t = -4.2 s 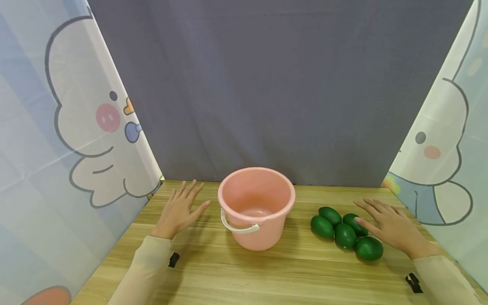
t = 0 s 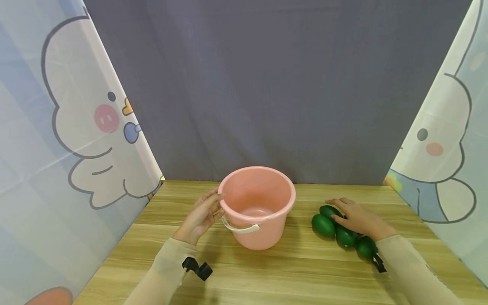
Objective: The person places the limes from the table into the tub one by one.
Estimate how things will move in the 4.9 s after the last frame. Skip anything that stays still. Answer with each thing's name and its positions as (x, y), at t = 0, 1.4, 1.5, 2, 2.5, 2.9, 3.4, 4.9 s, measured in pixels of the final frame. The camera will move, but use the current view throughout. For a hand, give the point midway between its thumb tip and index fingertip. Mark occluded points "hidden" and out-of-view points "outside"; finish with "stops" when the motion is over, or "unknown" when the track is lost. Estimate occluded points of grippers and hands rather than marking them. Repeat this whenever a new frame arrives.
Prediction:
green lime: (330, 213) (329, 212) (329, 213) (331, 212) (332, 210) (333, 209) (334, 208) (329, 199)
right hand: (333, 213) (328, 215) (328, 215) (329, 215) (330, 212) (331, 211) (332, 210) (327, 201)

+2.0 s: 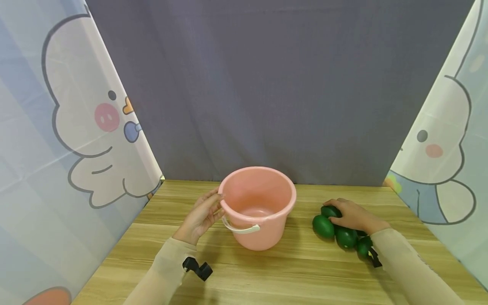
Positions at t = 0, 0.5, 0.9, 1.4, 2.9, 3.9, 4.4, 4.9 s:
green lime: (331, 213) (332, 210) (333, 210) (334, 209) (329, 200) (325, 193) (323, 190) (321, 188)
right hand: (330, 216) (330, 212) (331, 212) (332, 211) (328, 202) (325, 196) (323, 194) (320, 191)

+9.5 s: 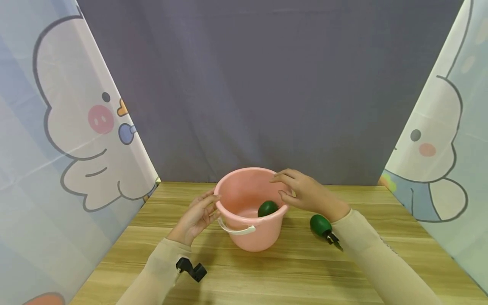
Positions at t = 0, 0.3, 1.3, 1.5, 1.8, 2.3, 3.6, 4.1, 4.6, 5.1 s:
right hand: (276, 189) (279, 190) (290, 193) (292, 193) (297, 195) (304, 200) (315, 219) (317, 223) (317, 226) (315, 229)

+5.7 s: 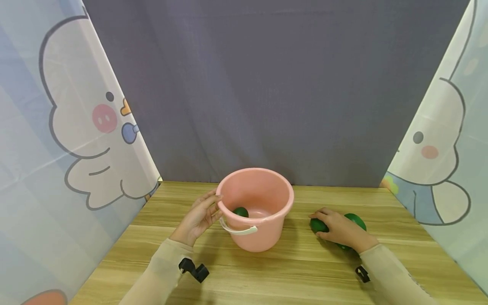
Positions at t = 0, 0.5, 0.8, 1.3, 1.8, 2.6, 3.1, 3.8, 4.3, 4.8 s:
green lime: (320, 226) (320, 226) (320, 225) (320, 222) (320, 220) (319, 213) (319, 210) (317, 205) (318, 200) (317, 194)
right hand: (315, 230) (315, 230) (314, 229) (315, 225) (316, 223) (313, 216) (313, 213) (312, 209) (313, 205) (314, 199)

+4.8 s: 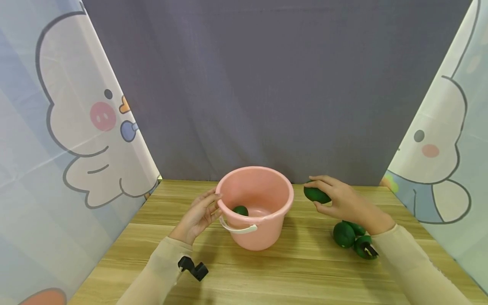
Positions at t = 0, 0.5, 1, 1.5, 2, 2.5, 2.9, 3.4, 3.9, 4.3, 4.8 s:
green lime: (317, 193) (315, 189) (313, 186) (308, 183) (304, 183) (299, 182) (293, 183) (287, 183) (281, 184) (278, 186) (273, 200)
right hand: (314, 198) (311, 194) (309, 191) (304, 188) (299, 188) (294, 187) (287, 188) (281, 187) (276, 188) (272, 190) (271, 191)

